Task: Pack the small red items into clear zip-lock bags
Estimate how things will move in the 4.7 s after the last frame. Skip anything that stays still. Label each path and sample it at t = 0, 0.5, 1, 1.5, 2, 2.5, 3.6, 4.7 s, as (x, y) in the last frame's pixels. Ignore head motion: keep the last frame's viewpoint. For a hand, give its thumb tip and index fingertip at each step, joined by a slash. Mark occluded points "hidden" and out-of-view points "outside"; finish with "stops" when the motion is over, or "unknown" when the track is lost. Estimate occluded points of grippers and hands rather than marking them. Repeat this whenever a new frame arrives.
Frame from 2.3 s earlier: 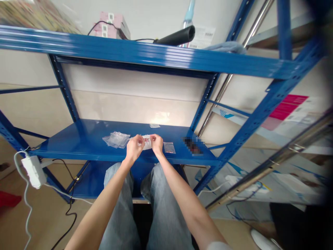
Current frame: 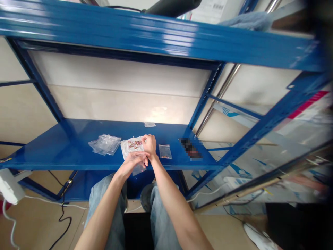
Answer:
small clear zip-lock bag: (138, 167) (135, 166) (134, 149) (134, 150) (128, 157) (135, 161) (120, 151) (126, 154)
left hand: (146, 156)/(150, 156) (141, 153)/(142, 156) (135, 135)/(137, 136) (136, 138)/(139, 139) (136, 147)/(137, 150) (144, 150)/(145, 155) (131, 141)/(130, 141) (131, 143)/(135, 141)
right hand: (143, 139)/(142, 141) (142, 142)/(141, 143) (143, 142)/(141, 143) (142, 142)/(142, 144) (139, 139)/(138, 140) (137, 145)/(138, 145) (144, 139)/(141, 139) (145, 139)/(142, 139)

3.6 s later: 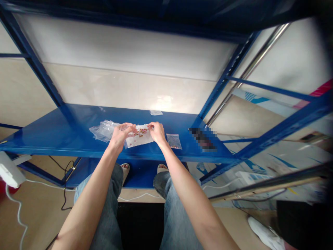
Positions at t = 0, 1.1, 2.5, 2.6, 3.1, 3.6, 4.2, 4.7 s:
small clear zip-lock bag: (124, 137) (131, 141) (134, 146) (135, 146) (138, 143) (131, 139) (135, 145) (137, 144)
left hand: (137, 126)/(136, 127) (138, 128)/(142, 127) (147, 135)/(147, 139) (147, 136)/(146, 140) (146, 132)/(149, 132) (138, 127)/(140, 126) (146, 135)/(147, 134) (150, 136)/(149, 137)
right hand: (150, 127)/(147, 127) (152, 127)/(148, 127) (142, 126)/(143, 126) (140, 128)/(141, 129) (146, 123)/(145, 125) (149, 128)/(145, 129) (145, 123)/(143, 123) (145, 127)/(146, 128)

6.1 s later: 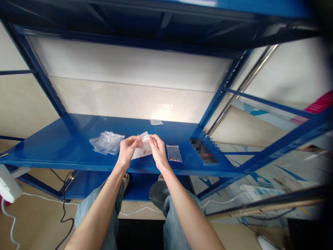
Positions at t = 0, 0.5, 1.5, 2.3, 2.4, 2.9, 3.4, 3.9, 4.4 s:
small clear zip-lock bag: (143, 144) (138, 143) (145, 146) (144, 154) (145, 153) (158, 147) (180, 149) (171, 150) (162, 157)
left hand: (142, 138)/(143, 138) (135, 134)/(137, 135) (144, 137)/(145, 142) (144, 142)/(144, 147) (143, 142)/(143, 146) (133, 139)/(135, 144) (111, 142)/(105, 134) (109, 140)/(105, 133) (128, 146)/(126, 136)
right hand: (149, 137)/(148, 140) (145, 146)/(143, 141) (147, 136)/(147, 143) (144, 142)/(150, 149) (145, 141)/(148, 149) (163, 136)/(162, 142) (180, 141)/(185, 137) (176, 144)/(173, 138) (163, 150)/(161, 146)

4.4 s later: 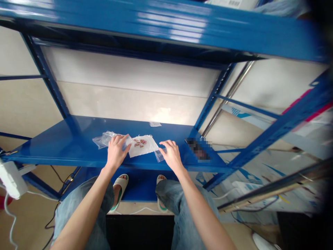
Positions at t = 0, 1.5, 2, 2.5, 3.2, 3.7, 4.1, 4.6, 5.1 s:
small clear zip-lock bag: (161, 154) (172, 150) stops
small clear zip-lock bag: (126, 143) (147, 151) (151, 155) hidden hidden hidden (135, 147) (137, 145) (134, 152)
left hand: (130, 143)/(129, 135) (145, 151)/(148, 146) (152, 162)/(159, 151) (146, 157)/(151, 155) (143, 156)/(145, 157) (136, 137)/(138, 137) (138, 142)/(141, 140) (146, 146)/(145, 144) (142, 142)/(143, 141)
right hand: (162, 148)/(160, 144) (151, 151)/(148, 147) (154, 155)/(149, 156) (147, 164)/(139, 161) (142, 164)/(137, 164) (147, 139)/(146, 141) (146, 141)/(147, 143) (140, 140)/(140, 140) (146, 137)/(143, 136)

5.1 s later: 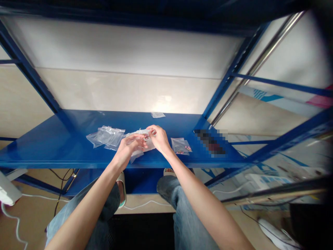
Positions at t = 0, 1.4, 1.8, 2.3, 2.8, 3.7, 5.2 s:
small clear zip-lock bag: (135, 152) (133, 155) (132, 155) (133, 156) (131, 156) (142, 144) (147, 146)
left hand: (144, 139)/(146, 138) (141, 142)/(143, 141) (143, 144)/(142, 143) (143, 144)/(144, 143) (142, 145)/(144, 142) (150, 152)/(153, 146) (143, 136)/(144, 144)
right hand: (149, 132)/(146, 130) (148, 136)/(146, 138) (147, 135)/(146, 137) (143, 131)/(142, 134) (142, 139)/(142, 140) (148, 134)/(146, 137) (150, 135)/(150, 141)

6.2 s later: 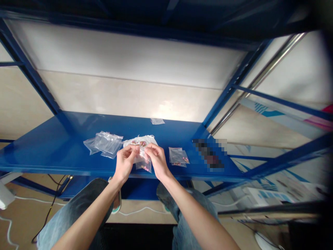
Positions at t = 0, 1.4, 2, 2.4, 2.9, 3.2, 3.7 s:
small clear zip-lock bag: (144, 160) outside outside outside outside outside (182, 161)
left hand: (139, 147)/(140, 153) (135, 243)/(137, 248) outside outside outside (148, 237)/(150, 241) (134, 232)/(139, 233)
right hand: (144, 147)/(146, 155) (142, 245)/(143, 239) outside/(147, 248) outside outside (154, 242)/(154, 238) (186, 148)/(184, 149)

